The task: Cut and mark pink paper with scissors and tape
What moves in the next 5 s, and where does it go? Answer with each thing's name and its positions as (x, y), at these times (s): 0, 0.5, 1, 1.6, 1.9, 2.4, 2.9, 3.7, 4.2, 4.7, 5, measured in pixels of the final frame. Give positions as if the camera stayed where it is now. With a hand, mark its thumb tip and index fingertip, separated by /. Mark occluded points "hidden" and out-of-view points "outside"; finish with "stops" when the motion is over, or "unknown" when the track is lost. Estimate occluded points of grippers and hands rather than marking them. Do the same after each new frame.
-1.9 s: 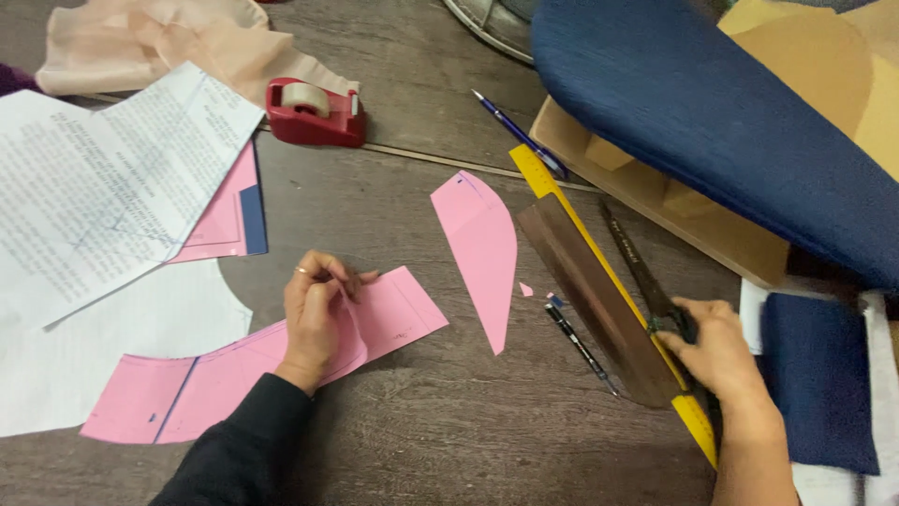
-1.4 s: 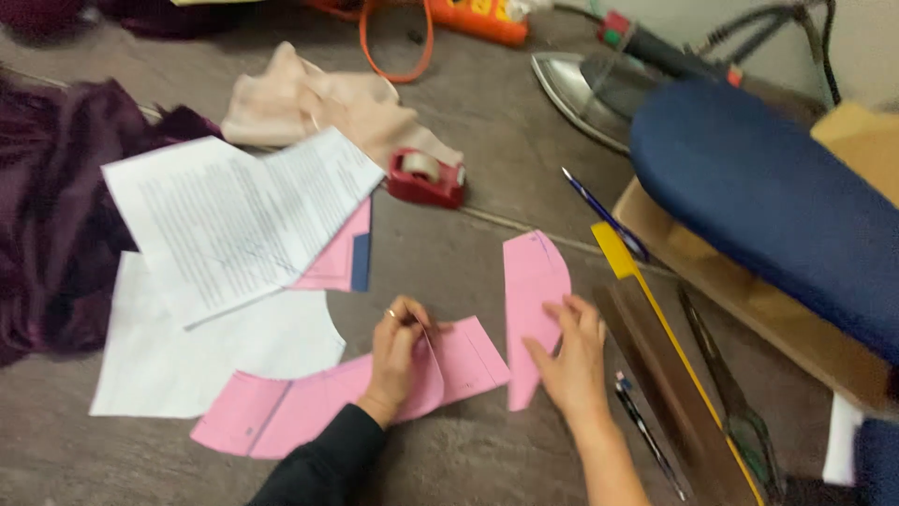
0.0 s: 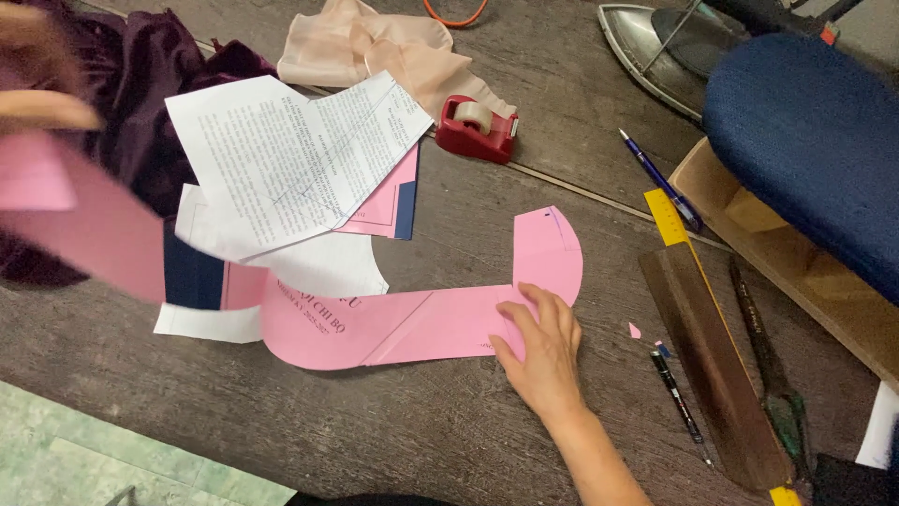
long curved pink paper strip: hidden (269, 275) (268, 262) (291, 253) (292, 255) (282, 258) (250, 170) stops
small tapered pink paper piece: (545, 274) (532, 279) (527, 266) (527, 261) (528, 258) (527, 258) (517, 262) stops
strip of clear tape: hidden hidden hidden hidden hidden hidden hidden (510, 155) (516, 160) (541, 163) (602, 233)
right hand: (493, 343)/(498, 313) (513, 333)/(518, 301) (541, 309)/(543, 275) (539, 306)/(539, 283) (533, 306)/(536, 279) (538, 300)/(539, 279) (517, 143)/(513, 133) (523, 163)/(530, 169) (535, 167)/(542, 171) (547, 171)/(552, 174) (599, 231)/(603, 245)

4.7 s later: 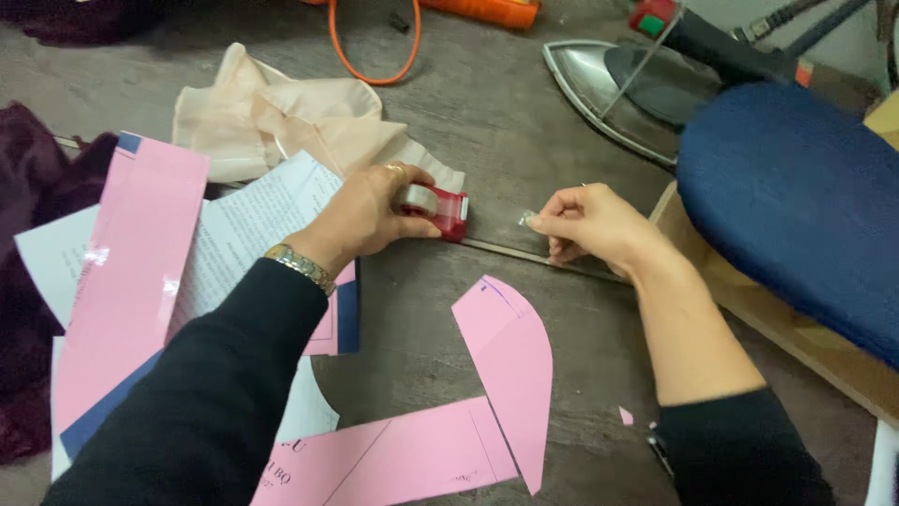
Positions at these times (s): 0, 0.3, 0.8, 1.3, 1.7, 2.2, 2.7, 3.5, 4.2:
long curved pink paper strip: (107, 394) (107, 394) (207, 388) (210, 390) (208, 398) (211, 398) (217, 396) (219, 386) (223, 385)
small tapered pink paper piece: (511, 368) (511, 368) (542, 313) stops
dark wooden block: (744, 455) (744, 455) (744, 455) (744, 455) (744, 455) (744, 455) (744, 455) (726, 369) (600, 367)
strip of clear tape: (525, 219) (608, 306) (578, 349) (570, 357) (570, 364) (599, 371) hidden hidden hidden
left hand: (437, 235)/(433, 187) (470, 270)/(488, 235) (494, 359)/(528, 335) (506, 365)/(526, 337) (506, 371)/(521, 340) (504, 369)/(513, 343) (525, 363)/(538, 332) (492, 396)/(522, 364) (486, 389)/(516, 368)
right hand: (534, 229)/(539, 230) (605, 305)/(611, 321) (581, 357)/(573, 358) (573, 360)/(562, 359) (577, 370)/(562, 371) (609, 370)/(586, 372) (710, 385)/(783, 349) (680, 388)/(743, 341) (557, 382)/(612, 335)

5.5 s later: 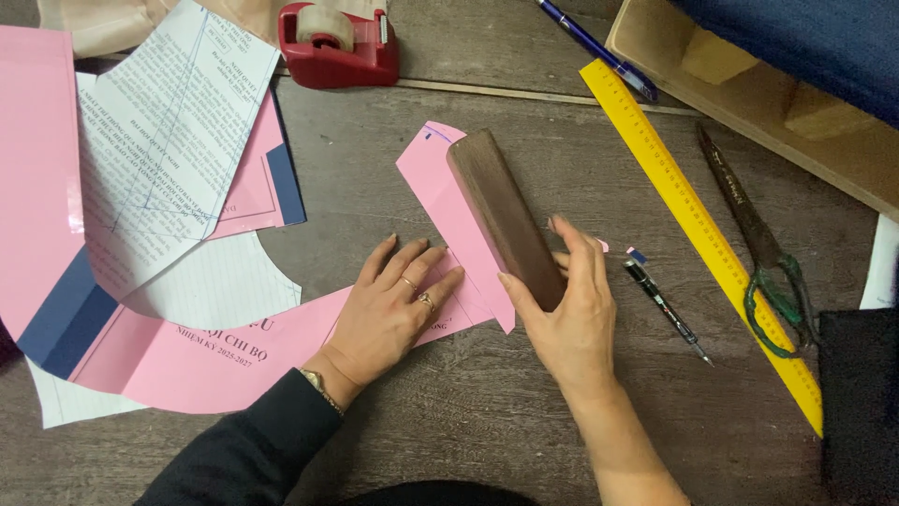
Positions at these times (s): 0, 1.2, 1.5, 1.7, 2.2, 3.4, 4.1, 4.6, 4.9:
dark wooden block: (527, 256) (564, 287) stops
strip of clear tape: hidden hidden (609, 312) (598, 321) (566, 347) (469, 386) (425, 382) (448, 351) (470, 337)
left hand: (440, 299)/(456, 276) (446, 292)/(452, 276) (483, 288)/(503, 279) (495, 289)/(531, 298) (513, 324)/(531, 324) (434, 368)/(425, 381) (403, 351)/(390, 352) (429, 330)/(424, 318) (448, 315)/(443, 306)
right hand: (505, 278)/(557, 222) (599, 261)/(569, 258) (657, 259)/(606, 325) (650, 260)/(607, 344) (615, 284)/(588, 376) (498, 407)/(503, 391) (458, 402)/(455, 404) (473, 378)/(474, 377) (491, 370)/(486, 374)

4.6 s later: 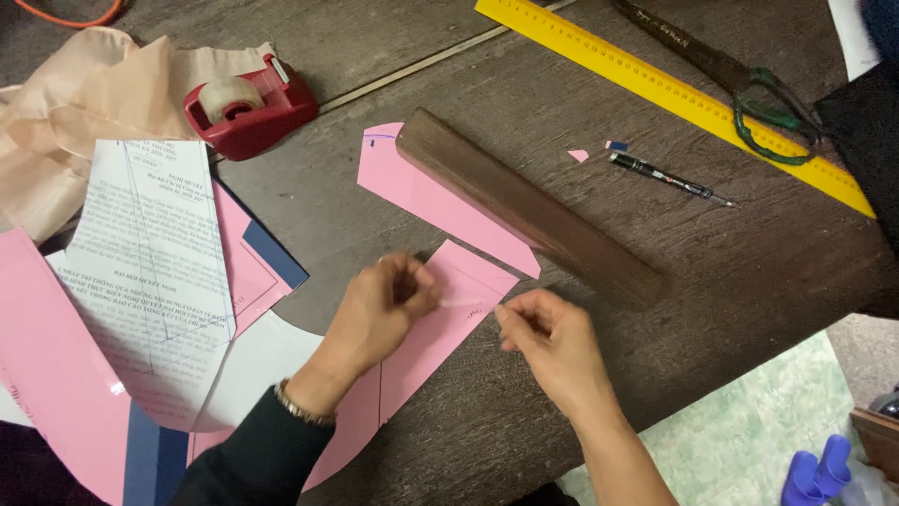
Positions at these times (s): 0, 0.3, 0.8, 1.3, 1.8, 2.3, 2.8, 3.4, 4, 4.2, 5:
strip of clear tape: (468, 305) (480, 283) (487, 251) (489, 253) (487, 251) (488, 251) (488, 250) (487, 251) (486, 253) (487, 256) (474, 256)
left hand: (442, 296)/(433, 289) (450, 274)/(443, 269) (456, 247)/(454, 222) (454, 253)/(451, 229) (453, 256)/(447, 228) (454, 252)/(446, 228) (456, 253)/(449, 229) (456, 251)/(451, 227) (453, 248)/(443, 225) (455, 248)/(450, 237) (422, 274)/(445, 233)
right hand: (501, 317)/(502, 315) (513, 302)/(511, 307) (515, 273)/(514, 285) (515, 269)/(517, 282) (515, 268)/(516, 281) (518, 264)/(520, 276) (516, 265)/(520, 278) (513, 266)/(520, 280) (511, 270)/(526, 285) (517, 271)/(529, 285) (517, 321)/(502, 273)

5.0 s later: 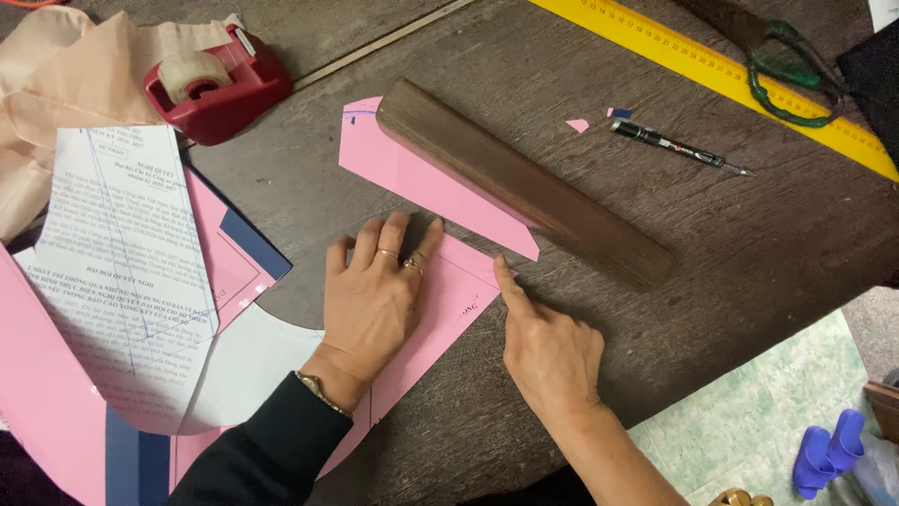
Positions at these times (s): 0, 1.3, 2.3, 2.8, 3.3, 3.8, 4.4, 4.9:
long curved pink paper strip: (190, 453) (185, 463) (188, 477) (193, 461) (195, 452) stops
left hand: (417, 266)/(439, 222) (449, 253)/(426, 275) (428, 268)/(416, 271) (423, 259)/(411, 270) stops
right hand: (517, 310)/(500, 262) (519, 302)/(504, 309) (507, 292)/(512, 296) (507, 285)/(515, 300) stops

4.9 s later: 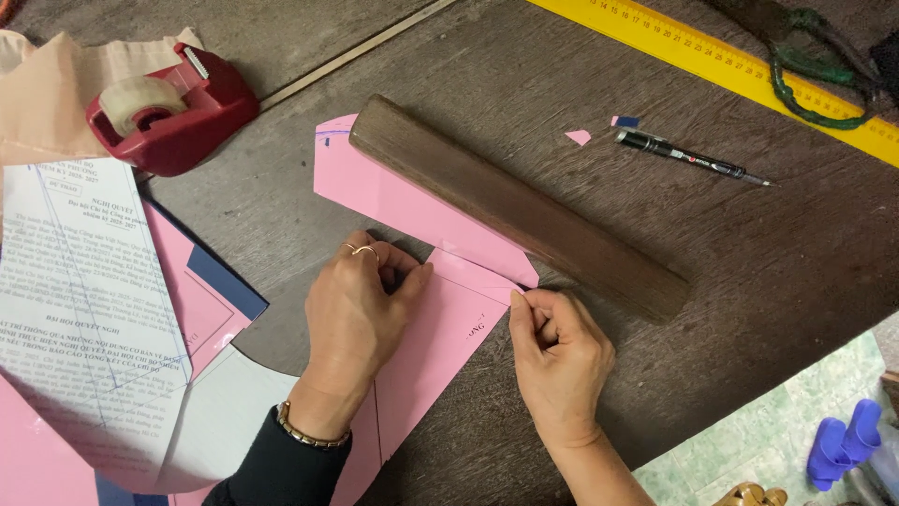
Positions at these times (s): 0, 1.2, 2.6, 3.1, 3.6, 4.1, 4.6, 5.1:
long curved pink paper strip: (188, 495) (188, 494) (188, 494) (186, 496) (185, 498) (189, 499) outside outside
left hand: (424, 271)/(411, 283) (423, 272)/(412, 283) (424, 271)/(412, 285) (425, 271)/(411, 284) (424, 273)/(412, 285) (427, 274)/(414, 286) (437, 274)/(437, 261) (505, 358)/(492, 279)
right hand: (518, 295)/(523, 310) (519, 297)/(526, 310) (519, 299)/(524, 311) (519, 299)/(524, 311) (519, 299)/(526, 311) (529, 302)/(518, 289) (528, 310)/(502, 281) (515, 320)/(499, 288)

